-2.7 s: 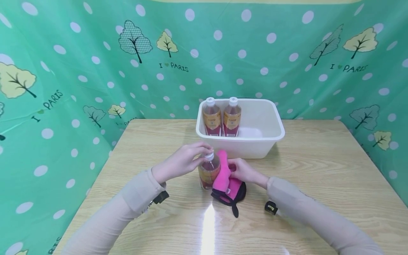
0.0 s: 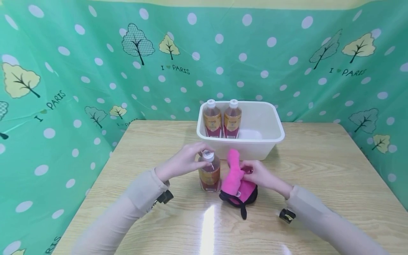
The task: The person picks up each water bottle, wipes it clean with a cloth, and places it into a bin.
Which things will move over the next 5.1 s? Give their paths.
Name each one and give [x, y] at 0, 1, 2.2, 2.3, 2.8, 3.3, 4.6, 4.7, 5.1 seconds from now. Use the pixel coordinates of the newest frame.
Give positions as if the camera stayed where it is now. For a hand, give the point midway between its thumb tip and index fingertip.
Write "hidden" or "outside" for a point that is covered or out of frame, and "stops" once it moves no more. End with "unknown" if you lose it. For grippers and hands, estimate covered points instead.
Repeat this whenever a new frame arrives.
tea bottle with white cap: [210, 172] [205, 140] [213, 112] [214, 114] [214, 122] [214, 127] [214, 131] stops
pink cloth with black trim: [237, 184] [256, 189] [258, 191] [259, 192] [261, 192] stops
left hand: [209, 159] [200, 118] [214, 89] [214, 92] [216, 104] [215, 113] [215, 120] stops
right hand: [237, 176] [257, 182] [258, 184] [259, 184] [261, 184] stops

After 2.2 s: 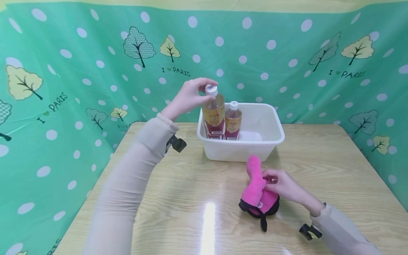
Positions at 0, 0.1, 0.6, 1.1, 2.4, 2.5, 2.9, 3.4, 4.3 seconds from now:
tea bottle with white cap: [214, 113] [214, 115] [214, 124] [215, 129] [214, 132] stops
pink cloth with black trim: [258, 193] [259, 193] [261, 193] [262, 193] [262, 193] [262, 193] [263, 192] [265, 192] [274, 188]
left hand: [214, 91] [214, 93] [216, 106] [216, 114] [216, 122] [215, 122] [215, 121] [211, 119] [191, 132]
right hand: [259, 185] [259, 185] [261, 185] [262, 185] [263, 185] [263, 185] [263, 185] [265, 184] [275, 180]

